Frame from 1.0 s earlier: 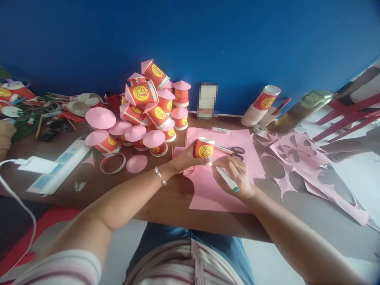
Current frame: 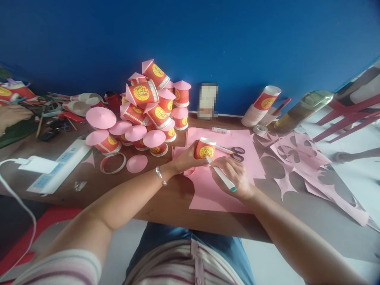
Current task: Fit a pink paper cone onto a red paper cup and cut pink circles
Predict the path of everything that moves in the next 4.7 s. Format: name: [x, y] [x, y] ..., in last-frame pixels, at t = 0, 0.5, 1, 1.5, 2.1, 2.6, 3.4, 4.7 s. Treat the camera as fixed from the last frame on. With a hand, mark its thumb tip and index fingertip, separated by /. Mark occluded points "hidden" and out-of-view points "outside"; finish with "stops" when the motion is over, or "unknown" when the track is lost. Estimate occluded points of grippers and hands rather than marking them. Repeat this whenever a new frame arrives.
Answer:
white marker with green end: [223, 177] [222, 175] [223, 178] [222, 175] [223, 180] [227, 165] [221, 159] [222, 158]
left hand: [211, 162]/[208, 145] [213, 162]/[207, 147] [213, 163]/[208, 146] [215, 163]/[208, 147] [212, 163]/[208, 146] [209, 158]/[207, 141] [206, 156]/[208, 141] [206, 159]/[210, 141]
right hand: [213, 168]/[209, 166] [215, 166]/[209, 162] [214, 169]/[208, 165] [215, 166]/[208, 161] [213, 169]/[209, 167] [220, 158]/[215, 152] [211, 158]/[211, 148] [214, 157]/[213, 147]

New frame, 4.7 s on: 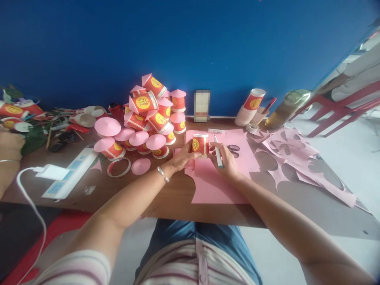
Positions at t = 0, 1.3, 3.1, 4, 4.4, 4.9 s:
white marker with green end: [218, 154] [216, 154] [211, 168] [213, 164] [221, 159] [221, 161]
left hand: [203, 156]/[206, 141] [192, 142]/[197, 141] [199, 147]/[200, 136] [206, 154]/[202, 139] [195, 148]/[202, 145] [194, 149]/[203, 143]
right hand: [210, 154]/[209, 145] [210, 154]/[208, 142] [213, 162]/[201, 157] [212, 159]/[203, 154] [213, 157]/[209, 148] [212, 158]/[207, 146]

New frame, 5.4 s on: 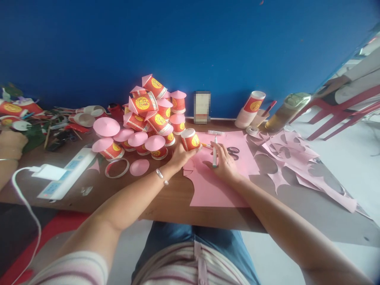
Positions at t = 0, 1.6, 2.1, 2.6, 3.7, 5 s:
red paper cup with yellow emblem: [190, 140] [196, 146] [197, 140] [197, 140] [197, 140] [204, 151]
white marker with green end: [215, 154] [217, 144] [215, 149] [215, 149] [211, 154] [216, 144]
small gray marker cap: hidden [211, 147] [205, 157] [203, 149] [204, 152] hidden
left hand: [201, 148]/[195, 140] [205, 154]/[194, 133] [210, 162]/[204, 155] [202, 151]/[202, 151] [202, 151]/[199, 157] [206, 160]/[206, 145]
right hand: [203, 161]/[210, 143] [212, 150]/[211, 150] [210, 157]/[206, 154] [215, 154]/[210, 143] [212, 155]/[207, 152] [217, 149]/[214, 149]

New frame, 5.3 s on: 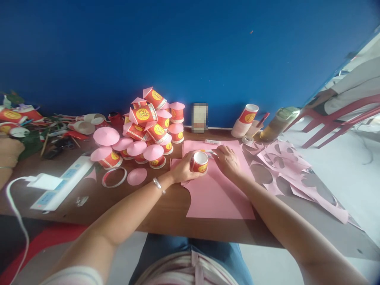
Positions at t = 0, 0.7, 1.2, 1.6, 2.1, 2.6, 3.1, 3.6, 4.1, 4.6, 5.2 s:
small white glue bottle: [213, 142] [203, 142] [199, 146] [211, 136] [213, 135] [211, 154] [209, 156] [207, 158] [205, 161] [205, 161] [220, 151]
small white glue cap: hidden [197, 140] [191, 148] [185, 148] hidden hidden hidden hidden hidden hidden hidden
right hand: [215, 154]/[212, 152] [206, 144]/[203, 143] [201, 144]/[200, 147] [218, 131]/[216, 136] [220, 129]/[216, 132] [217, 153]/[209, 152] [219, 153]/[217, 168] [216, 158]/[213, 166] [213, 158]/[212, 172] [214, 161]/[207, 165] [226, 144]/[222, 152]

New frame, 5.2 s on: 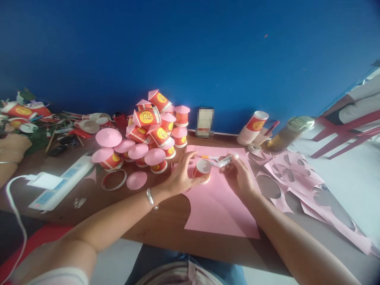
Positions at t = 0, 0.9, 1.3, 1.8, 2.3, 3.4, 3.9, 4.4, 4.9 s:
small white glue bottle: [226, 162] [223, 162] [224, 161] [223, 161] [222, 159] [218, 153] [211, 152] [212, 151] [206, 151]
left hand: [207, 179]/[198, 154] [209, 180]/[207, 164] [209, 180]/[207, 165] [208, 181]/[208, 164] [209, 181]/[208, 166] [209, 180]/[207, 165] [208, 180]/[203, 167] stops
right hand: [232, 154]/[227, 162] [214, 164]/[218, 164] [214, 163]/[219, 164] [213, 162]/[218, 163] [210, 161]/[219, 163] [208, 156]/[217, 159] [203, 157]/[212, 158] [202, 155]/[211, 156] [198, 155]/[206, 155]

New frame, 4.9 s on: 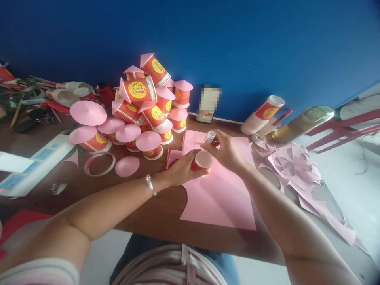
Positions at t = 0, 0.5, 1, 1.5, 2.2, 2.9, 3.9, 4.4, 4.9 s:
small white glue bottle: [210, 139] [206, 143] [211, 135] [224, 143] [226, 148] [226, 147] [221, 146] stops
left hand: [209, 171]/[203, 156] [210, 170]/[208, 159] [210, 172]/[207, 159] [206, 176]/[208, 148] [208, 173]/[204, 155] [208, 173]/[204, 155] [204, 176]/[207, 154] [207, 176]/[203, 156] [207, 175]/[207, 155]
right hand: [199, 143]/[208, 144] [199, 147]/[205, 147] [200, 139]/[208, 140] [217, 141]/[221, 146] [213, 150]/[220, 151] [212, 149]/[222, 151] [209, 147]/[220, 151] stops

